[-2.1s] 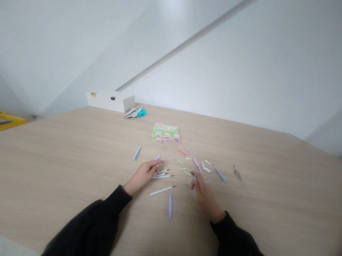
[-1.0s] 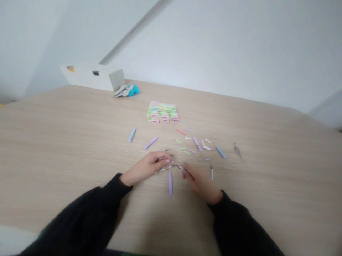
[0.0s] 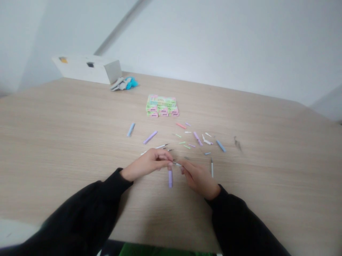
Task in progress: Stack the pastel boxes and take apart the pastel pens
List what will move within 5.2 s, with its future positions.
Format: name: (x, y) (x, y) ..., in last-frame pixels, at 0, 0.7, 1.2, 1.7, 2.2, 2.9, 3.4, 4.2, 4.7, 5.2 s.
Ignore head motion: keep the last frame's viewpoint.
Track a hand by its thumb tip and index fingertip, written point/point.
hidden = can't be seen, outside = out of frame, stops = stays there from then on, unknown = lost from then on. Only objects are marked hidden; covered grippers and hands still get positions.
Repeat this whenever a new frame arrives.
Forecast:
bunch of white pen refills: (161, 147) (161, 147) (161, 147) (161, 147) (166, 151) (166, 152) (163, 146) (167, 150) (166, 157) (178, 153)
white pen refill: (178, 164) (185, 157) (183, 156) (183, 158) (184, 158) (183, 159) (190, 152) (178, 153) (171, 158) hidden
left hand: (174, 163)/(172, 165) (148, 135)/(151, 134) (135, 133)/(135, 134) (140, 137)/(138, 137) (169, 164)/(163, 151) (163, 154)/(160, 151) (167, 143)/(169, 148) (174, 150)/(179, 148) (174, 155)/(170, 162) (161, 144)/(163, 137)
right hand: (184, 169)/(175, 166) (188, 162)/(183, 157) (187, 162)/(182, 157) (187, 162)/(182, 159) (187, 162)/(183, 159) (186, 163)/(182, 160) (188, 152)/(187, 152) (178, 146)/(173, 153) (165, 148)/(161, 149) (179, 145)/(176, 146)

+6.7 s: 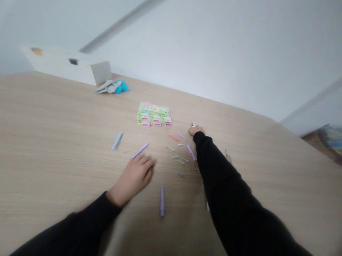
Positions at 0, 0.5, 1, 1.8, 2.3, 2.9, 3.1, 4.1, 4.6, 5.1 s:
bunch of white pen refills: hidden (193, 126) (199, 126) (209, 126) (235, 140) (234, 155) (234, 156) (207, 135) (198, 127) (197, 131)

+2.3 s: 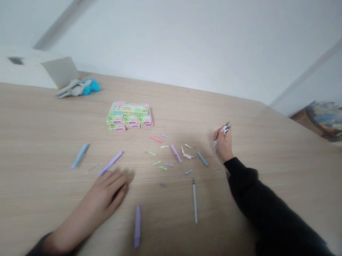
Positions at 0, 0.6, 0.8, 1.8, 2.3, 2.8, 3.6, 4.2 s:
bunch of white pen refills: (223, 133) (224, 150) (224, 151) (195, 129) (185, 122) (184, 127) (187, 126) (189, 127)
right hand: (220, 128)/(219, 131) (225, 141)/(222, 144) (223, 142)/(220, 145) unknown

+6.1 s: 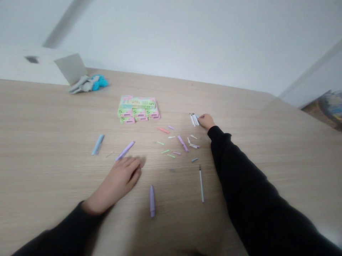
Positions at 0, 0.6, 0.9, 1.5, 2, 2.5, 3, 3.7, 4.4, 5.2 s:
white pen refill: (201, 185) (201, 185) (201, 185) (201, 185) (201, 185) (201, 185) (205, 183) (205, 182) (211, 196) (191, 117)
right hand: (198, 119)/(199, 119) (201, 116)/(200, 119) (202, 117)/(200, 120) (200, 118)/(198, 119) (204, 118)/(202, 118) (205, 134)/(207, 139) (201, 172)/(208, 183) (203, 173)/(208, 182) (207, 186)/(213, 195) (191, 114)/(194, 115)

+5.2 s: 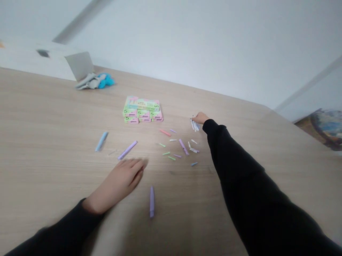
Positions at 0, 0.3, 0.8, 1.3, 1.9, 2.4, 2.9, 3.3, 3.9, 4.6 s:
left hand: (142, 170)/(145, 169) (142, 172)/(146, 169) (142, 171)/(145, 170) (142, 171)/(145, 169) (142, 170)/(141, 172) (143, 169)/(141, 172) (143, 169)/(142, 172) (156, 172)/(151, 182) (158, 176)/(149, 184) (154, 174)/(148, 180)

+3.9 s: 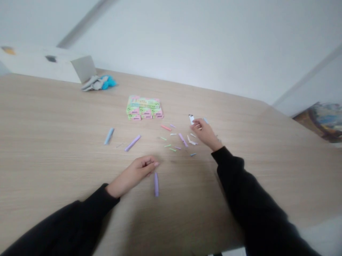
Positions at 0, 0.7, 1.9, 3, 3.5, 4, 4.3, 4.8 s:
pastel blue pen barrel: (206, 120) (196, 117) (193, 119) (189, 122) stops
small metal pen spring: (174, 161) (174, 161) (174, 161) hidden hidden hidden (161, 163) (157, 162)
left hand: (161, 163)/(153, 171) (158, 162)/(152, 168) (157, 164)/(157, 168) (159, 165)/(158, 164) (161, 165)/(157, 169) (160, 164)/(162, 166) stops
right hand: (191, 130)/(192, 125) (199, 119)/(197, 118) (199, 120)/(198, 116) (175, 160)/(173, 163) (177, 160)/(173, 163) (174, 158)/(172, 161) (163, 162)/(164, 165) (157, 162)/(159, 164)

